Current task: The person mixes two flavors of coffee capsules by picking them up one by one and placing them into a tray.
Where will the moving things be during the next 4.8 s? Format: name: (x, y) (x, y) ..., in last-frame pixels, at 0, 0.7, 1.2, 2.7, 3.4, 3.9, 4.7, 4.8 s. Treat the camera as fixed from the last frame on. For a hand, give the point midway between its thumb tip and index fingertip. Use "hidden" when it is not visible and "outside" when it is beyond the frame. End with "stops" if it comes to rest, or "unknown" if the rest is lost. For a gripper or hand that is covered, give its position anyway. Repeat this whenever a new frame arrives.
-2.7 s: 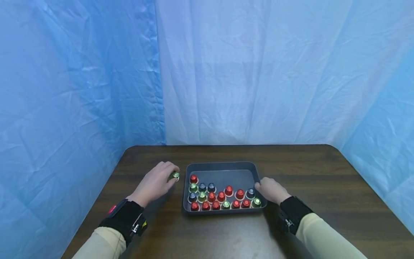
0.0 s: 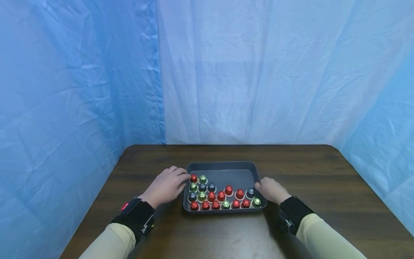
dark blue coffee capsule: hidden hidden hidden (147, 192) (155, 188) (163, 185) (176, 178) hidden
left hand: (187, 181) (164, 187) (151, 192) (150, 191) (158, 188) (166, 185) (179, 180) unknown

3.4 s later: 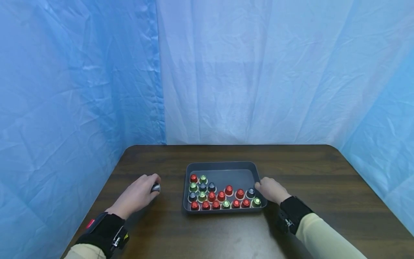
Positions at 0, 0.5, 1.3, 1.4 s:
dark blue coffee capsule: (156, 188) (163, 185) (176, 178) hidden
left hand: (158, 188) (167, 185) (179, 180) unknown

